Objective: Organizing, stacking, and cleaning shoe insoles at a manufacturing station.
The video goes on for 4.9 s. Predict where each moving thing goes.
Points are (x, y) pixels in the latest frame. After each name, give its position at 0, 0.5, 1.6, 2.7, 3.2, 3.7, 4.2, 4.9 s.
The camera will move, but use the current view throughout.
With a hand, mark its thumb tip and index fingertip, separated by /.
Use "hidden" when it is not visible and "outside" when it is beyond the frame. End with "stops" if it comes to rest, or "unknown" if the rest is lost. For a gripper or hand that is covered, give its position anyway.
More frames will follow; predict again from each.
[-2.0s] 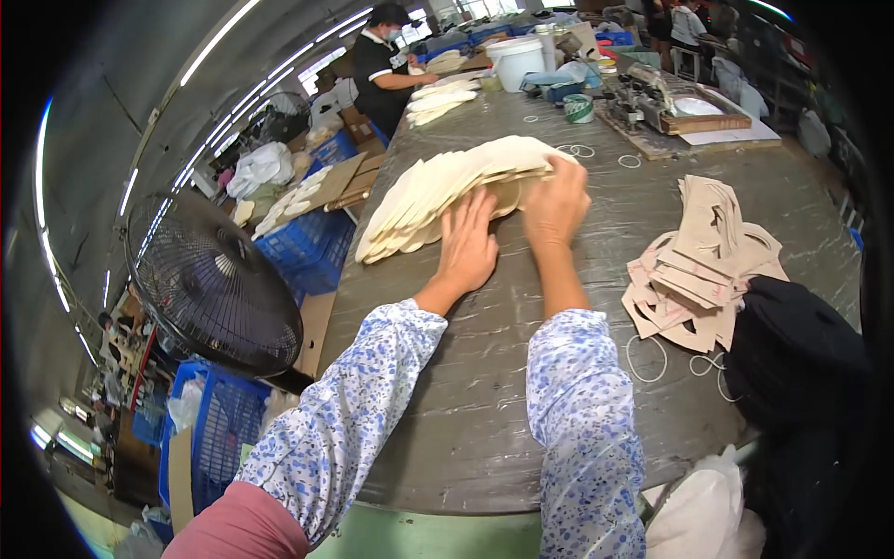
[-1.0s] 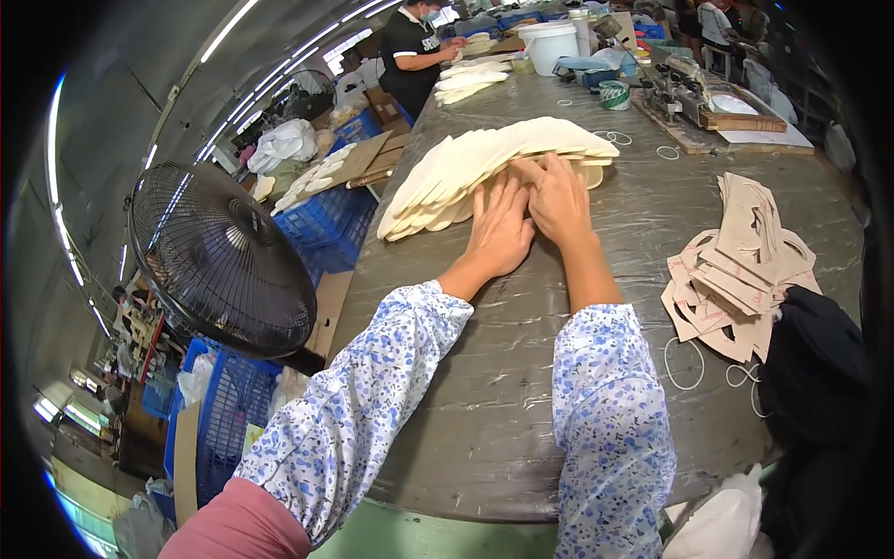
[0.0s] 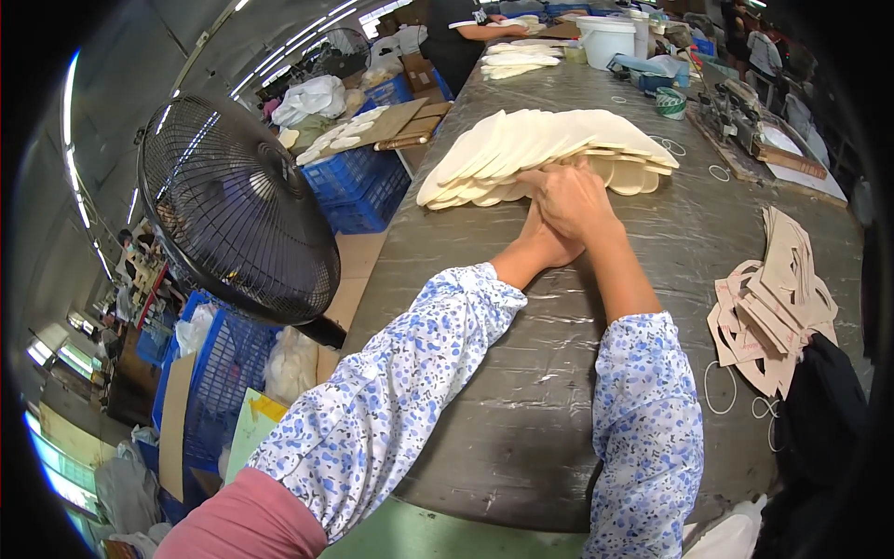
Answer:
right hand: (540, 188)/(523, 178) (527, 192)/(505, 174) (523, 198)/(513, 189) (522, 200)/(510, 191) (492, 224)/(467, 189) (489, 232)/(472, 200) (483, 237)/(474, 199) (485, 230)/(481, 195)

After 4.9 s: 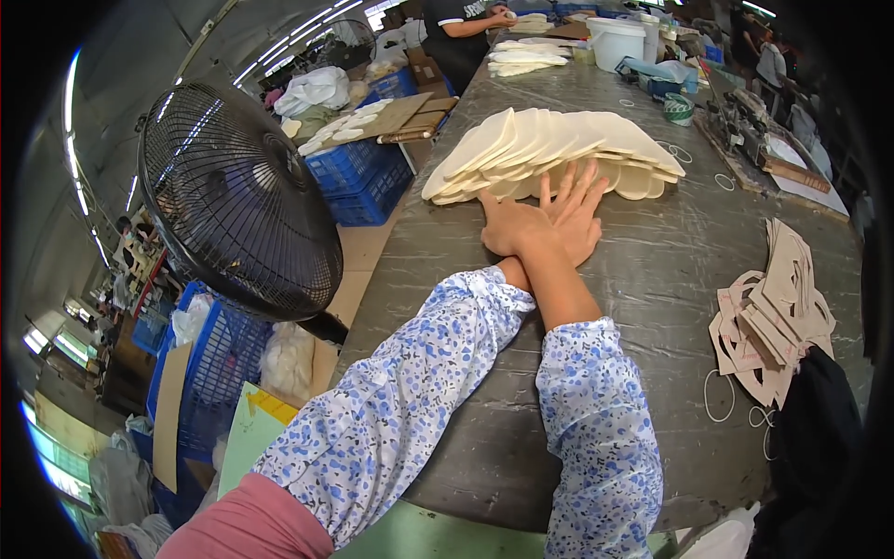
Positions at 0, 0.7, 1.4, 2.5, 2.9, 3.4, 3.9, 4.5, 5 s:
fanned pile of cream insoles: (550, 141) (558, 143) (551, 141) (558, 141) (562, 143) (559, 141) (552, 145) (567, 152) (567, 152)
left hand: (594, 225)/(603, 180) (591, 221)/(597, 176) (465, 237)/(466, 204) (501, 218)/(518, 200) (550, 216)/(575, 194) (551, 216)/(576, 190) (590, 210)/(625, 194) (558, 247)/(591, 220) (326, 502)/(330, 501)
right hand: (492, 229)/(489, 194) (609, 173)/(599, 169) (577, 143)/(571, 145) (594, 150)/(589, 132) (621, 150)/(613, 132) (638, 148)/(627, 137) (640, 171)/(635, 144) (644, 200)/(642, 196) (464, 415)/(466, 399)

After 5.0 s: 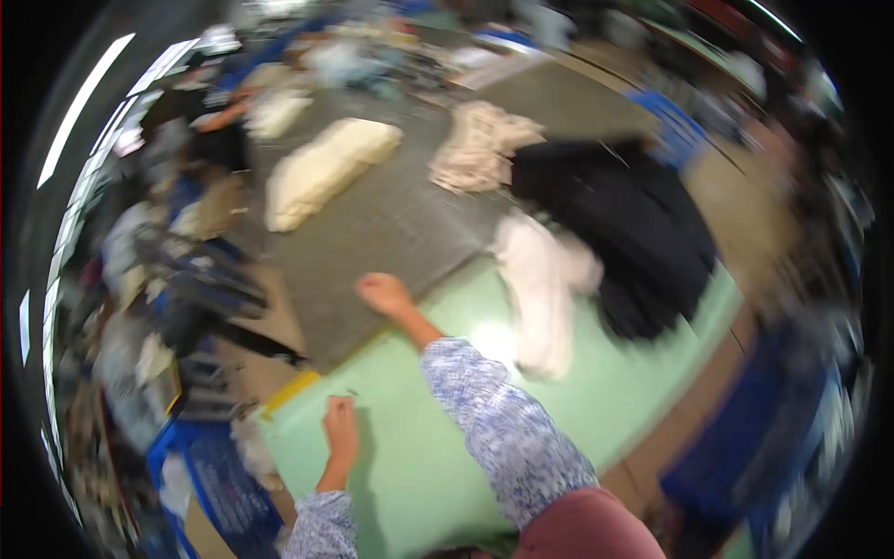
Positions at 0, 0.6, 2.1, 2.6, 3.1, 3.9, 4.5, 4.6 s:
left hand: (347, 404)/(349, 406) outside outside outside outside outside outside outside
right hand: (358, 293)/(355, 290) outside outside outside outside outside outside outside

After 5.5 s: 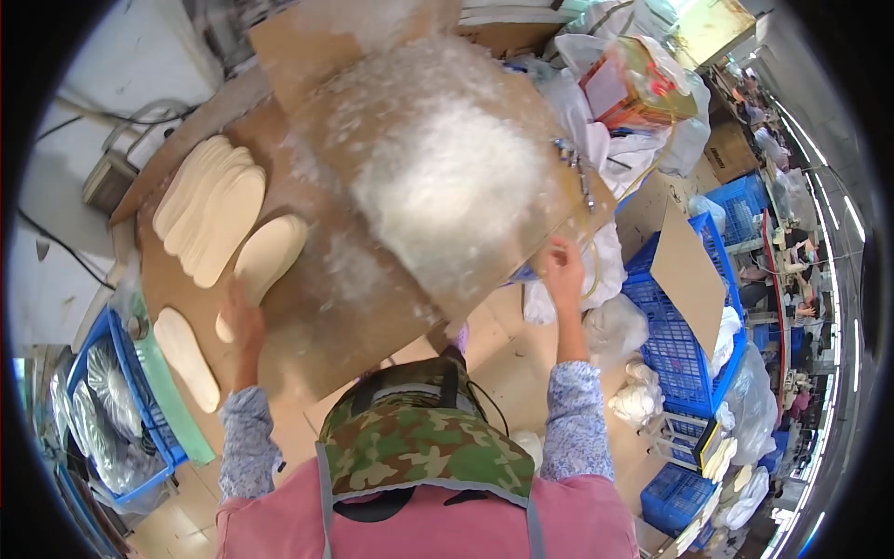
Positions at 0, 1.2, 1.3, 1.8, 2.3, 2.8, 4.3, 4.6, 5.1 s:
cream insole: hidden (475, 212) (473, 216) (473, 219) (474, 219) (472, 220) (476, 215) (466, 220) (287, 348)
metal spray gun with blue nozzle: (577, 170) (603, 232) (586, 242) (521, 275) (529, 252) (559, 215) (568, 227) (581, 216) (540, 235)
left hand: (249, 306)/(237, 275) (459, 229)/(457, 205) (445, 240)/(439, 215) (437, 280)/(424, 259) (437, 275)/(429, 260) (435, 274)/(427, 262) (433, 264)/(423, 255) (429, 261)/(424, 242) (273, 408)/(262, 395)
right hand: (547, 257)/(551, 239) (596, 274)/(588, 254) (582, 283)/(573, 267) (536, 299)/(526, 287) (541, 281)/(536, 267) (561, 243)/(561, 232) (567, 257)/(566, 245) (580, 251)/(574, 236) (550, 262)/(542, 254)

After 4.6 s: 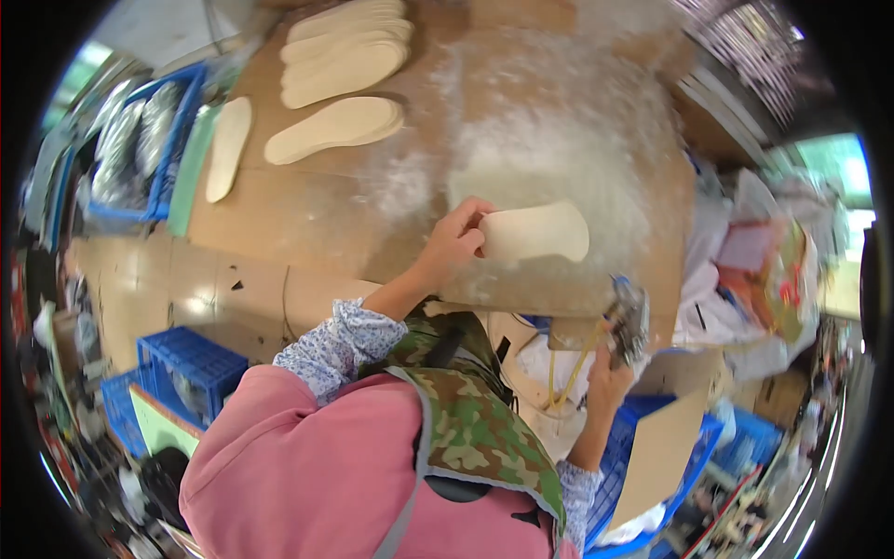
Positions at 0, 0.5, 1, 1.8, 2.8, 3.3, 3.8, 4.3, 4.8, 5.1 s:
cream insole: (534, 231) (304, 204) stops
cream insole: hidden hidden hidden (548, 243) (547, 244) (547, 244) (550, 244) (550, 242) (327, 199) (331, 212)
metal spray gun with blue nozzle: (627, 319) (588, 301) (583, 313) (600, 353) (593, 304) (612, 317) (559, 328) (583, 331) (582, 303) (557, 287)
left hand: (471, 234)/(482, 216) (254, 240)/(256, 224) (287, 150)/(285, 133) (493, 238)/(500, 218) (483, 248)/(486, 230) (482, 244)/(486, 229) (486, 244)/(492, 230) (485, 240)/(494, 221) (267, 251)/(268, 225) (265, 255)/(256, 236)
right hand: (601, 346)/(608, 329) (569, 330)/(569, 318) (560, 338)/(564, 325) (574, 378)/(580, 364) (583, 328)/(589, 317) (597, 337)/(607, 330) (551, 355)/(559, 341) (563, 370)/(568, 358) (564, 337)/(568, 318) (539, 323)/(540, 305)

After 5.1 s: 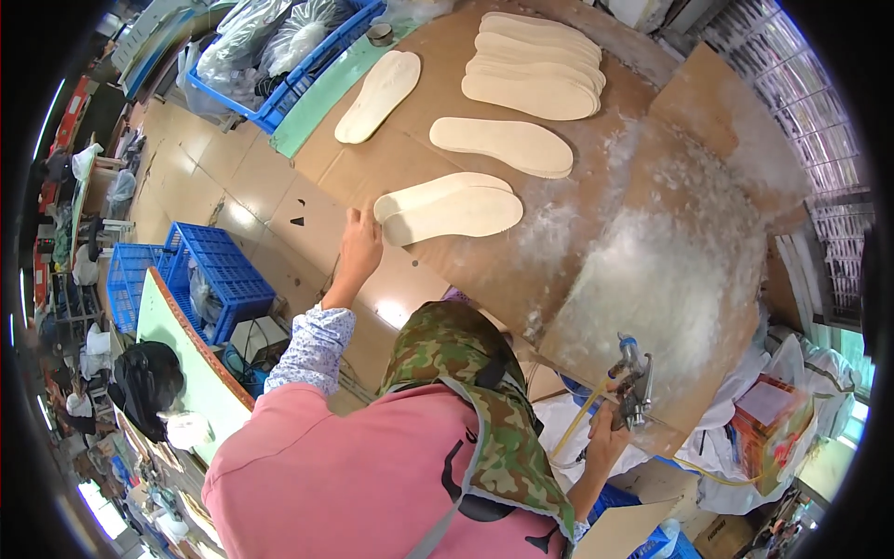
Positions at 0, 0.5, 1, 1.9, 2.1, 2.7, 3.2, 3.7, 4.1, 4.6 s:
small stack of cream insoles: (503, 144) (505, 144) (526, 131) stops
cream insole: (439, 187) (439, 187) (464, 180) (398, 168) stops
cream insole: (453, 217) (453, 217) (458, 212) (411, 177) stops
cream insole: hidden hidden hidden hidden hidden (561, 135) (638, 325) stops
metal spray gun with blue nozzle: (633, 382) (625, 405) (625, 410) (630, 387) (630, 389) (623, 431) (630, 430) (612, 387) (641, 394) (663, 413)
left hand: (373, 225)/(372, 202) (473, 141)/(496, 110) (439, 167)/(451, 140) (360, 155)/(361, 148) (425, 127)/(429, 112) (539, 112)/(538, 102) (599, 302)/(606, 289) (570, 312)/(584, 294) (576, 309)/(589, 295) (577, 310)/(591, 289)
right hand: (607, 405)/(612, 390) (598, 422)/(606, 410) (596, 426)/(605, 416) (604, 406)/(610, 391) (605, 407)/(612, 392) (598, 441)/(603, 434) (602, 444)/(613, 432) (600, 411)/(607, 400) (624, 411)/(634, 401) (642, 424)/(649, 421)

